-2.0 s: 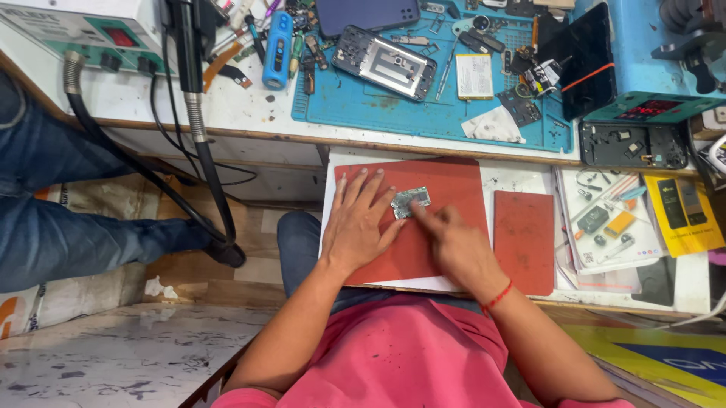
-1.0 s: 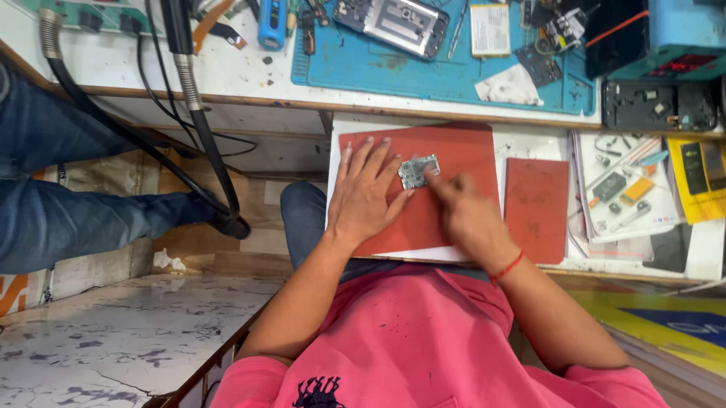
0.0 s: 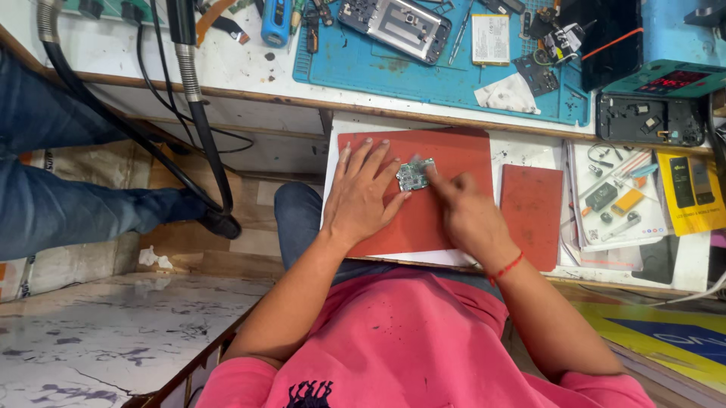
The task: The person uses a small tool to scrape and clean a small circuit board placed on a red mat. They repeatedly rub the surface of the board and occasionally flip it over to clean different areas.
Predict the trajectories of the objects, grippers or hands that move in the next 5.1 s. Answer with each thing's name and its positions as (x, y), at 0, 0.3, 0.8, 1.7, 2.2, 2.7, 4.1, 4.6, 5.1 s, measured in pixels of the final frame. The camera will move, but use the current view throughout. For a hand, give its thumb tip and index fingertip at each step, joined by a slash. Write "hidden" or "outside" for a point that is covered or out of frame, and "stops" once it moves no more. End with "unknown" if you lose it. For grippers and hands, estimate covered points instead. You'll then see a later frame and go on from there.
small purple cleaning brush: (427, 169) (411, 186) (413, 189) (429, 158) (430, 161) (434, 159) (414, 189) stops

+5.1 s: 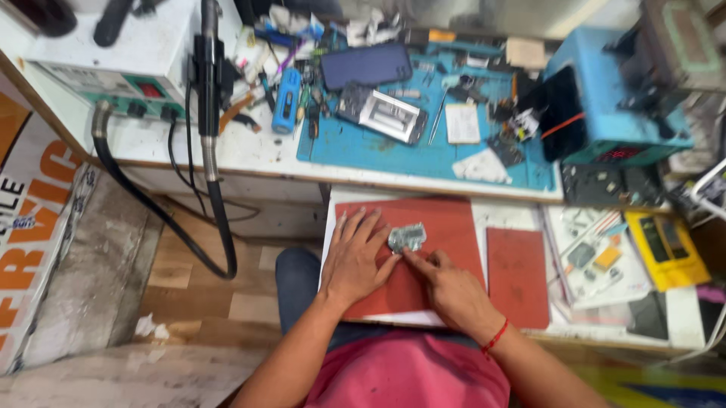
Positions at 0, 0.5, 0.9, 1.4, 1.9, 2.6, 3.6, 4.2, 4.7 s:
small purple cleaning brush: (403, 249) (409, 237) (419, 218) (410, 226) (413, 232) (413, 229) (407, 224) (410, 239) (418, 239)

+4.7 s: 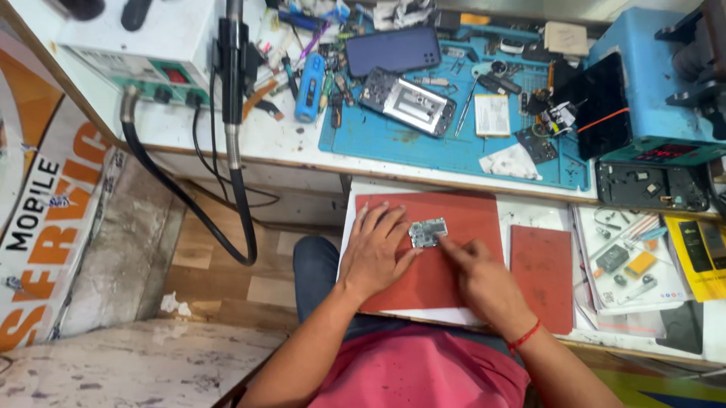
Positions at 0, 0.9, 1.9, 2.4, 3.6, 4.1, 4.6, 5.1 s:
small purple cleaning brush: (437, 237) (437, 234) (436, 224) (428, 219) (434, 217) (425, 225) (423, 239) (429, 243)
small green circuit board: (428, 232) (426, 236) (422, 233) (419, 227) (421, 230) (416, 239) (413, 242) (422, 240)
right hand: (460, 259)/(439, 227) (457, 259)/(438, 229) (458, 261)/(440, 235) (453, 252)/(431, 228) (452, 255)/(435, 231) (449, 269)/(427, 244) (436, 257)/(420, 235) (443, 261)/(435, 243)

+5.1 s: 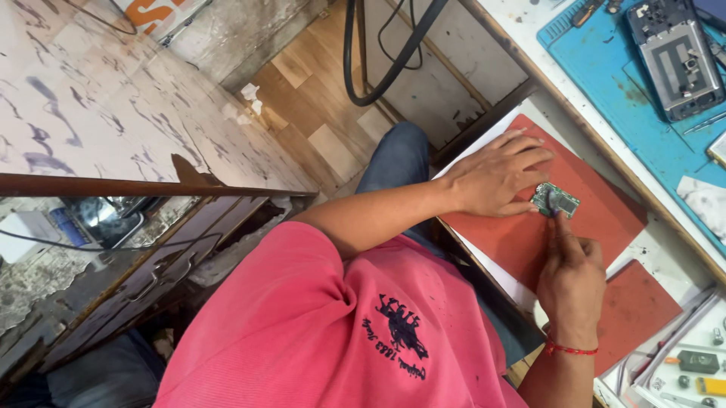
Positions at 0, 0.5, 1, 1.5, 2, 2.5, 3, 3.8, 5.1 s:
small purple cleaning brush: (556, 209) (557, 199) (577, 192) (588, 198) (594, 194) (592, 191) (590, 193) (563, 203) (545, 207)
small green circuit board: (555, 201) (562, 192) (566, 194) (567, 191) (565, 190) (564, 189) (565, 192) (564, 190) (566, 201)
left hand: (532, 213)/(541, 179) (534, 211)/(548, 169) (540, 203)/(557, 167) (540, 205)/(556, 169) (541, 199)/(554, 167) (538, 201)/(553, 169) (538, 203)/(556, 168) (537, 201)/(558, 166) (536, 211)/(555, 175)
right hand: (555, 235)/(561, 214) (559, 236)/(560, 205) (569, 235)/(570, 197) (574, 248)/(580, 203) (578, 239)/(588, 197) (581, 236)/(592, 196) (574, 237)/(581, 198) (566, 247)/(574, 206) (555, 245)/(550, 209)

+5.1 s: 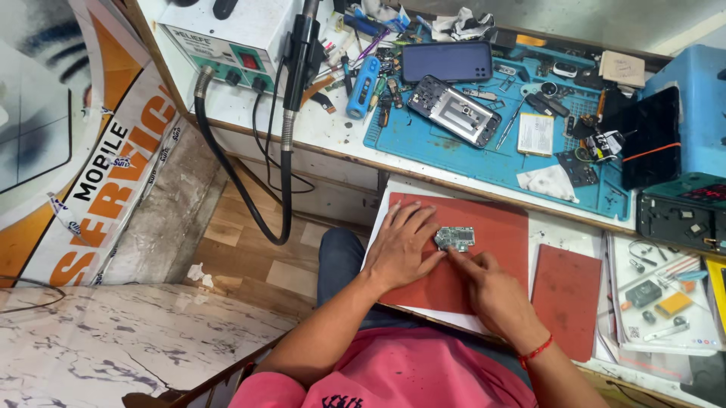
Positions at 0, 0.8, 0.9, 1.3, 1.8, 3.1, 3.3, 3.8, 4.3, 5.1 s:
small purple cleaning brush: (448, 248) (449, 249) (468, 240) (448, 248) (469, 237) (452, 242) (450, 246) (456, 244) (452, 242) (467, 230)
right hand: (473, 272)/(453, 247) (478, 281)/(453, 248) (488, 271)/(471, 241) (478, 283)/(452, 247) (484, 267)/(471, 240) (482, 270)/(465, 240) (480, 267)/(462, 237) (483, 269)/(467, 242) (481, 262)/(463, 235) (484, 263)/(470, 235)

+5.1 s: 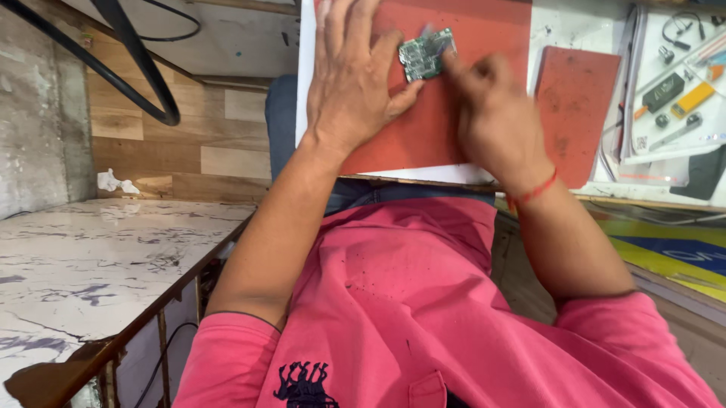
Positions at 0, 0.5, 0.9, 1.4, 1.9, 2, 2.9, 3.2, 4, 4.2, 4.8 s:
small purple cleaning brush: (439, 48) (436, 50) (420, 80) (412, 81) (416, 81) (444, 46) (421, 70) (430, 51) (410, 78) (426, 50) (409, 73)
small green circuit board: (427, 54) (419, 60) (428, 61) (421, 61) (429, 60) (421, 69) (414, 60) (408, 66) (410, 66) (408, 63) (414, 60)
left hand: (410, 87)/(393, 42) (405, 91)/(388, 50) (411, 88)/(392, 34) (408, 90)/(388, 51) (411, 96)/(391, 56) (407, 93)/(389, 55) (396, 89)/(375, 55) stops
right hand: (466, 95)/(443, 54) (458, 100)/(441, 65) (467, 109)/(440, 66) (459, 124)/(427, 79) (459, 126)/(425, 79) (466, 107)/(444, 60) (459, 104)/(434, 64) (461, 109)/(434, 69) (452, 106)/(422, 70) (453, 102)/(431, 61) (447, 106)/(422, 67)

